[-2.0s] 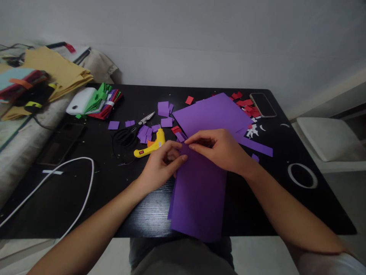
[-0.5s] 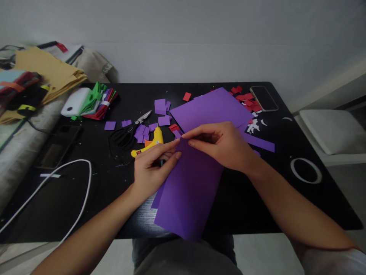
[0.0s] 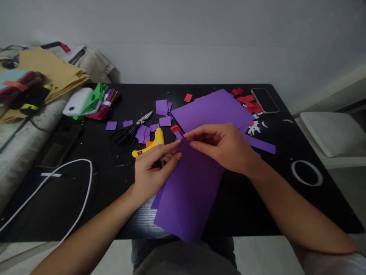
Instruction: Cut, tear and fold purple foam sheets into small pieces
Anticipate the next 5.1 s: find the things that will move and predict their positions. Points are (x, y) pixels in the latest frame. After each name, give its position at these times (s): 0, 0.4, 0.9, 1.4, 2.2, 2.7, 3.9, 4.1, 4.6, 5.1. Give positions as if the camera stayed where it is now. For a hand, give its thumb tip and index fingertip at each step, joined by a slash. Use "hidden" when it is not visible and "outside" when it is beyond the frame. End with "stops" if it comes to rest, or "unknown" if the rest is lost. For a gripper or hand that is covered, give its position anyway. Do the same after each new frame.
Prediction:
purple foam sheet: (190, 191) (189, 191) (189, 192) (190, 196) (197, 203) (198, 204) (201, 206) stops
left hand: (181, 156)/(182, 141) (180, 156)/(182, 141) (179, 157)/(184, 143) (177, 148)/(177, 152) (179, 157)/(184, 153) (178, 158)/(183, 154) (180, 161)/(182, 156) (180, 163)/(182, 158) (181, 166)/(181, 159) (180, 166)/(180, 160)
right hand: (190, 144)/(183, 137) (189, 143)/(182, 138) (189, 144)/(182, 138) (186, 150)/(180, 145) (186, 160)/(179, 142) (186, 161)/(179, 145) (187, 163)/(179, 149) (187, 164)/(179, 150) stops

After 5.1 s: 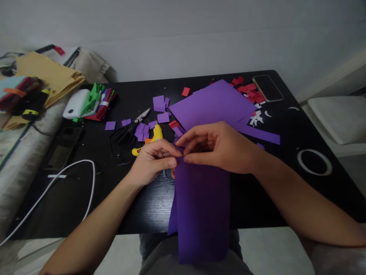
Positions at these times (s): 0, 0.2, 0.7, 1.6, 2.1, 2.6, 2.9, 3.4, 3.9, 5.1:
purple foam sheet: (202, 202) (203, 203) (202, 202) (203, 198) (196, 178) (193, 168) (192, 163) (190, 152) (189, 145) (195, 166)
left hand: (178, 162)/(178, 156) (178, 161)/(178, 156) (179, 159)/(179, 154) (181, 154)/(178, 158) (173, 143)/(164, 153) (166, 135)/(161, 145) (164, 134)/(160, 144) (159, 130)/(155, 140) (153, 128)/(150, 141) (179, 167)/(178, 161)
right hand: (183, 162)/(175, 148) (183, 162)/(175, 148) (183, 159)/(177, 147) (185, 152)/(181, 142) (205, 142)/(199, 133) (207, 121)/(206, 112) (205, 110)/(207, 104) (195, 121)/(200, 127) (196, 120)/(200, 126) (199, 141)/(198, 126)

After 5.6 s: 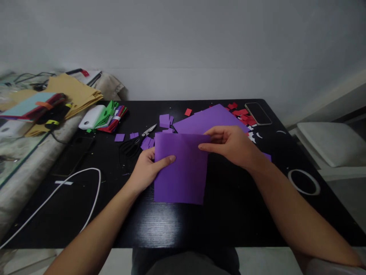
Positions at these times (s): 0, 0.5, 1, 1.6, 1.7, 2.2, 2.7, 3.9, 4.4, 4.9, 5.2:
left hand: (176, 158)/(174, 157) (172, 154)/(169, 150) (170, 154)/(166, 149) (171, 153)/(166, 150) (171, 153)/(166, 150) (170, 153)/(166, 150) (170, 154)/(166, 150) (170, 153)/(166, 149) (170, 153)/(166, 151) (159, 144)/(159, 145) (157, 141)/(154, 151)
right hand: (198, 148)/(199, 141) (195, 147)/(196, 143) (196, 142)/(196, 142) (196, 144)/(197, 139) (196, 144)/(197, 139) (196, 142)/(196, 140) (197, 142)/(197, 141) (197, 141)/(197, 140) (197, 141)/(198, 139) (199, 140)/(201, 137) (200, 139)/(201, 138)

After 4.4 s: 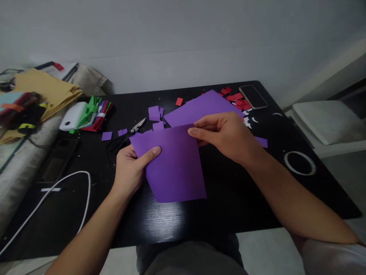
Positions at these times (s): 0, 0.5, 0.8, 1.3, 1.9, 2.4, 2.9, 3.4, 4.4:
purple foam sheet: (173, 163) (172, 163) (174, 167) (175, 174) (173, 169) (176, 182) (179, 212) (203, 209) (193, 212)
left hand: (159, 149)/(156, 146) (146, 139)/(146, 141) (142, 137)/(141, 148) (140, 136)/(141, 139) (146, 136)/(145, 147) (161, 146)/(158, 153) (183, 169)/(171, 177) (171, 183)/(162, 191) (175, 224)/(185, 202)
right hand: (185, 133)/(187, 130) (188, 132)/(191, 128) (188, 130)/(191, 128) (188, 131)/(191, 128) (187, 128)/(192, 126) (193, 128)/(193, 129) (182, 162)/(185, 162) (219, 172)/(219, 174) (205, 243)/(196, 224)

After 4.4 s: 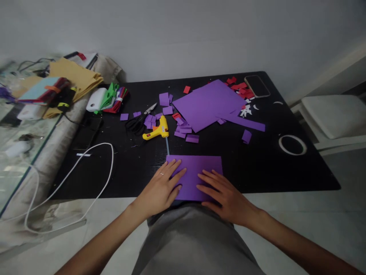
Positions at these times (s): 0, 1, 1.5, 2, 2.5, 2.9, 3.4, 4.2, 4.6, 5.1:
left hand: (179, 185)/(188, 170) (186, 187)/(191, 181) (187, 182)/(192, 168) (195, 171)/(189, 153) (176, 176)/(168, 159) (175, 176)/(168, 159) (176, 173)/(169, 159) (194, 152)/(190, 158) (175, 156)/(171, 165) (156, 159)/(154, 169)
right hand: (203, 200)/(196, 186) (191, 172)/(185, 163) (194, 172)/(191, 159) (206, 166)/(205, 155) (194, 162)/(193, 161) (189, 153)/(194, 160) (215, 146)/(224, 157) (204, 148)/(211, 156) stops

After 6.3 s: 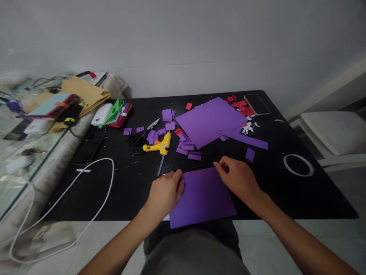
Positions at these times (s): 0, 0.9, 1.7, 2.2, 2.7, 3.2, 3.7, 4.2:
purple foam sheet: (200, 197) (199, 198) (202, 184) (190, 116) (198, 126) (190, 124) (186, 102) (187, 108)
left hand: (182, 179)/(181, 178) (168, 175)/(163, 185) (187, 119)/(178, 132) (147, 94)/(152, 77) (152, 110)/(157, 90) (153, 103)/(151, 100) (154, 95)/(137, 90) (159, 100)/(155, 94)
right hand: (215, 164)/(220, 171) (202, 171)/(206, 175) (211, 159)/(213, 155) (222, 80)/(232, 66) (224, 84)/(225, 74) (233, 70)/(215, 92) (220, 93)/(224, 95) (216, 91)/(221, 88)

